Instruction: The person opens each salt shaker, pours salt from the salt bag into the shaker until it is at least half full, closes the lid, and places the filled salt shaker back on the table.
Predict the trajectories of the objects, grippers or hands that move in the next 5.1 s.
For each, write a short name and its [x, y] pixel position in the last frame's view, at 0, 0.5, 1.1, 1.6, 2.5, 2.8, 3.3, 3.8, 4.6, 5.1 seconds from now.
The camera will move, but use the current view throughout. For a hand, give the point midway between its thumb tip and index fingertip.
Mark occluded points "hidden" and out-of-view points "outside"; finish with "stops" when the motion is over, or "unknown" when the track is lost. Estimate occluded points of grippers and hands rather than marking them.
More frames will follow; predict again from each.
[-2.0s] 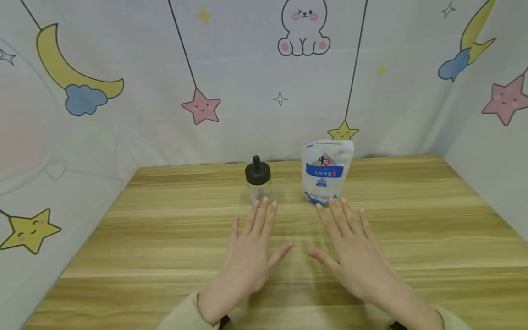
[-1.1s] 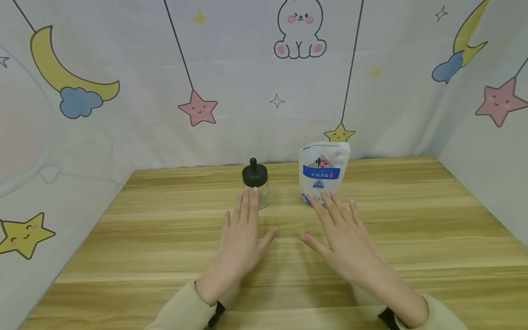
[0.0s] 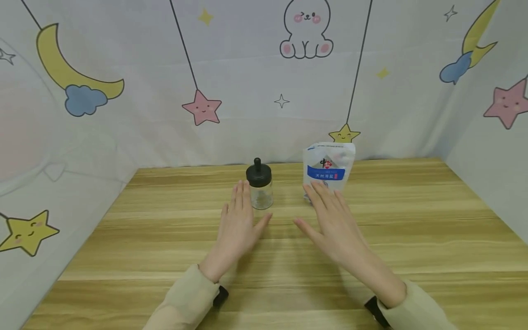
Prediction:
left hand: [255, 196] [253, 191] [252, 187] [251, 184] [252, 180] [256, 180] [256, 178] [256, 178] [259, 179] [259, 181]
right hand: [294, 201] [290, 198] [282, 193] [280, 187] [273, 181] [268, 178] [264, 175] [260, 172] [255, 169] [250, 171]

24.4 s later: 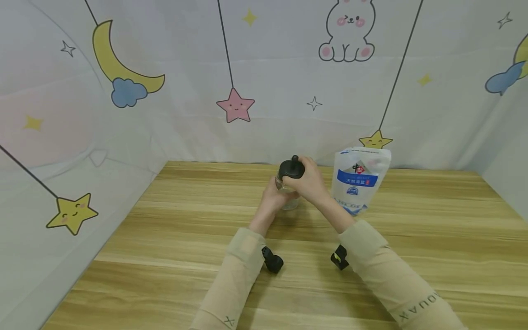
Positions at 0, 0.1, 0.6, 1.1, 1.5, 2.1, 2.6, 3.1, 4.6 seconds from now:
black salt shaker lid: [291, 170] [292, 170] [294, 172] [298, 175] [299, 177] [302, 180] [306, 184] [309, 190] [308, 221]
right hand: [285, 168] [284, 169] [286, 170] [289, 174] [291, 175] [296, 177] [298, 181] [299, 188] [297, 219]

